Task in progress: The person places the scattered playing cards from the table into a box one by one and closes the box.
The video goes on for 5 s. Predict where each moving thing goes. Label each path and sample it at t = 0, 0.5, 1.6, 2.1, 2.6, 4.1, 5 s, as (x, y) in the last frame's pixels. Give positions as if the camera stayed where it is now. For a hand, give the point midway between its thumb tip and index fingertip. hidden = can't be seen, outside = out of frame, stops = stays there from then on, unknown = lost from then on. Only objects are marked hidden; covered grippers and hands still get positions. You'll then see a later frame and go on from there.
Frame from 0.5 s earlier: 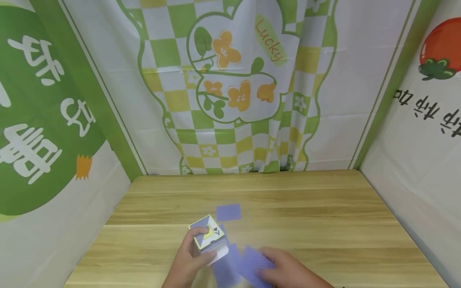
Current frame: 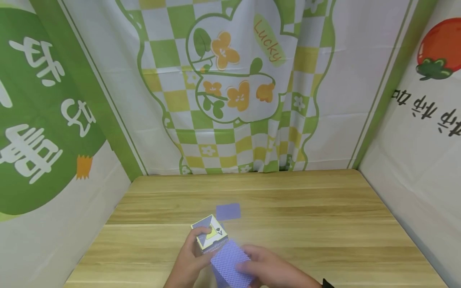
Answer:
playing card box: (210, 234) (211, 233) (211, 235) (209, 235) (199, 237) stops
blue-backed playing card: (233, 265) (226, 260) (216, 249) hidden hidden hidden hidden
blue-backed playing card: (228, 212) (228, 212) (228, 212) (228, 212) (228, 212) (223, 215) (248, 232)
left hand: (209, 239) (210, 241) (209, 242) (208, 242) (198, 243) stops
right hand: (228, 259) (221, 254) (220, 239) (221, 239) (237, 241) (217, 212) (245, 227)

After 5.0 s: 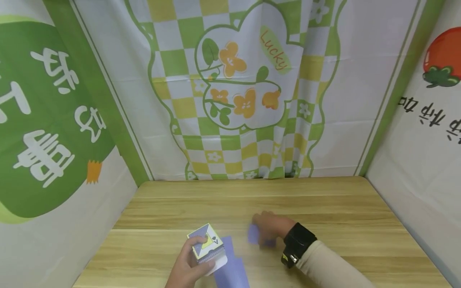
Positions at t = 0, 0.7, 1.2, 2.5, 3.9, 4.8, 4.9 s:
playing card box: (206, 242) (206, 241) (209, 241) (215, 241) (216, 242) (210, 243) (205, 243)
blue-backed playing card: (258, 235) (293, 264) (291, 282) (236, 270) (222, 257) hidden hidden
left hand: (204, 248) (204, 246) (206, 246) (214, 249) (216, 249) (209, 250) (205, 250)
right hand: (251, 233) (286, 264) (279, 287) (232, 262) (226, 245) (225, 256) (226, 259)

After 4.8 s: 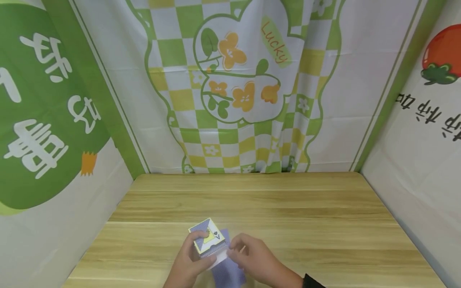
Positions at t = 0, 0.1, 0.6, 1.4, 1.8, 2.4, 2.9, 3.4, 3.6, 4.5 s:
playing card box: (207, 237) (203, 237) (189, 237) (189, 238) (189, 239) (189, 239) (192, 238) (195, 238) (196, 238) (204, 234)
blue-backed playing card: (225, 238) (225, 238) (225, 238) hidden hidden hidden (244, 248) (266, 239) (274, 235) (248, 244)
blue-backed playing card: hidden hidden (208, 234) (208, 234) (214, 238) (227, 245) (241, 253) (261, 240) stops
blue-backed playing card: (229, 275) (229, 275) (229, 275) (229, 275) (238, 276) (253, 277) (269, 278) (275, 278) stops
left hand: (206, 243) (202, 243) (189, 242) (188, 243) (189, 243) (189, 243) (192, 243) (195, 242) (196, 243) (204, 240)
right hand: (223, 249) (224, 252) (229, 275) (205, 240) (191, 238) (196, 271) (241, 252) (261, 237) (267, 234) (242, 244)

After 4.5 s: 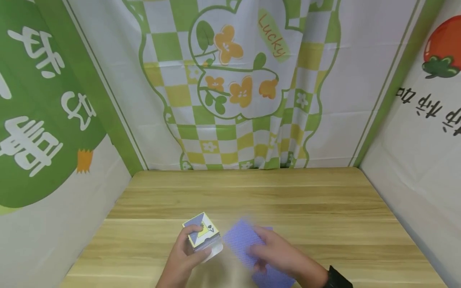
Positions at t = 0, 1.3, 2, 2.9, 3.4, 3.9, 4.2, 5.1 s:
blue-backed playing card: (245, 242) (217, 247) hidden hidden hidden hidden hidden hidden
blue-backed playing card: (258, 237) (258, 237) (258, 237) (256, 227) (273, 202) (306, 207) (308, 215) (297, 223)
left hand: (201, 238) (211, 239) (209, 240) stops
right hand: (239, 242) (222, 238) (240, 237) (254, 223) (271, 203) (307, 208) (309, 215) (294, 224)

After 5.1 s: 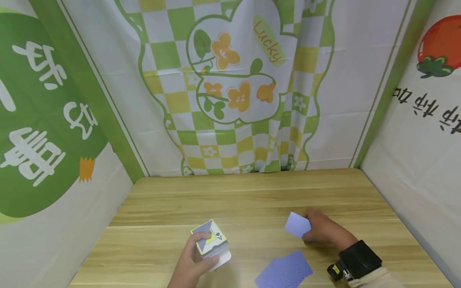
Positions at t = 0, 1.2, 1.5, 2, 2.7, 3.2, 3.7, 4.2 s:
blue-backed playing card: (298, 226) (244, 260) (232, 267) (223, 264) (219, 256) (221, 256) hidden hidden
right hand: (296, 227) (239, 258) (229, 263) (222, 261) (222, 247) (226, 246) (258, 260) (276, 267)

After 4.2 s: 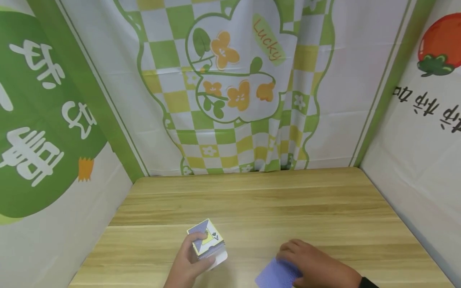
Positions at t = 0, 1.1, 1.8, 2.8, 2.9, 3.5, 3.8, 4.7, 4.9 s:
blue-backed playing card: (290, 266) (277, 254) (273, 223) (320, 215) (316, 215) (250, 253) (231, 267) (223, 258) (222, 256)
blue-backed playing card: hidden hidden (283, 237) (322, 228) (320, 229) (321, 222) stops
blue-backed playing card: (273, 277) (266, 267) (264, 248) stops
right hand: (277, 267) (268, 255) (268, 220) (312, 208) (307, 208) (244, 249) (229, 264) (223, 254) (226, 254)

